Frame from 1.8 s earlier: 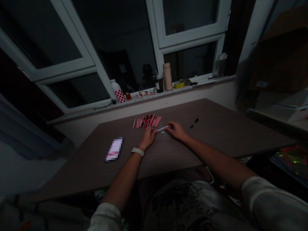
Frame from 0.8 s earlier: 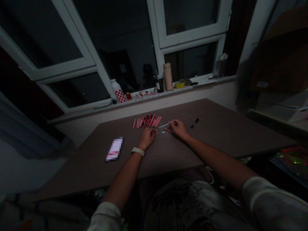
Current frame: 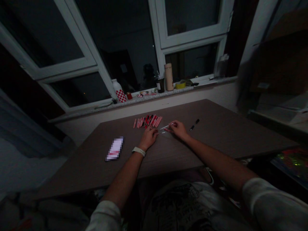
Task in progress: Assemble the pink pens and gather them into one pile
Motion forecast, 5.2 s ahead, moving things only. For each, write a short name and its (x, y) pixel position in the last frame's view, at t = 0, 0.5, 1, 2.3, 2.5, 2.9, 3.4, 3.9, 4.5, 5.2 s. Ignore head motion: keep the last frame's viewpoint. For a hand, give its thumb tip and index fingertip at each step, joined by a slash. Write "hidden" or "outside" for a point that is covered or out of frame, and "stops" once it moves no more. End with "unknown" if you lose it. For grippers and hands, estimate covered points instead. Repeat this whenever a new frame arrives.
white pen refill: (165, 127) (165, 127) (165, 128) (165, 126) (164, 127) (162, 128) (163, 126) (171, 117) (165, 125) (162, 127)
pink pen barrel: hidden hidden hidden hidden hidden hidden (154, 132) (154, 132) (152, 126) (154, 127)
left hand: (157, 134)/(158, 131) (159, 133)/(160, 132) (160, 133)/(161, 132) (157, 129)/(159, 129) (157, 130)/(159, 129) (157, 129)/(158, 127) (152, 125)/(151, 121) (153, 133)/(152, 132) (152, 126)/(153, 125) (153, 127)/(155, 126)
right hand: (168, 124)/(170, 125) (168, 124)/(170, 125) (169, 125)/(170, 125) (170, 122)/(171, 124) (169, 123)/(171, 124) (165, 127)/(167, 128) (165, 129)/(165, 130) (172, 121)/(172, 122) (168, 127)/(167, 128) (167, 128)/(167, 129)

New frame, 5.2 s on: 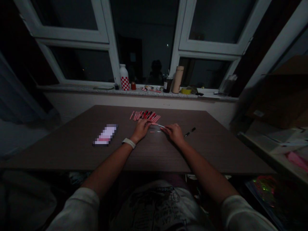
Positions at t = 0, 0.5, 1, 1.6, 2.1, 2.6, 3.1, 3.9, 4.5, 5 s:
white pen refill: (160, 126) (161, 129) (152, 123) (155, 125) (155, 131) (156, 127) (156, 124) (156, 123) (159, 123) (159, 125)
pink pen barrel: (165, 130) (166, 130) (164, 131) (165, 128) (162, 132) (166, 128) (158, 133) (157, 131) (164, 128) (164, 128)
pink pen barrel: (152, 123) (155, 129) (148, 126) (150, 128) (151, 130) (150, 129) (150, 127) (150, 126) (152, 126) (152, 127)
left hand: (151, 123)/(152, 122) (158, 131)/(160, 128) (152, 126)/(151, 124) (153, 129)/(151, 129) (153, 131)/(152, 130) (154, 129)/(150, 128) (154, 127)/(150, 127) (154, 126)/(150, 126) (156, 127)/(152, 126) (156, 129)/(152, 127)
right hand: (164, 128)/(163, 128) (161, 129)/(162, 126) (162, 130)/(165, 129) (167, 129)/(167, 128) (160, 133)/(163, 133) (164, 129)/(166, 131) (158, 135)/(159, 135) (155, 133)/(157, 133) (160, 129)/(160, 131) (161, 129)/(161, 131)

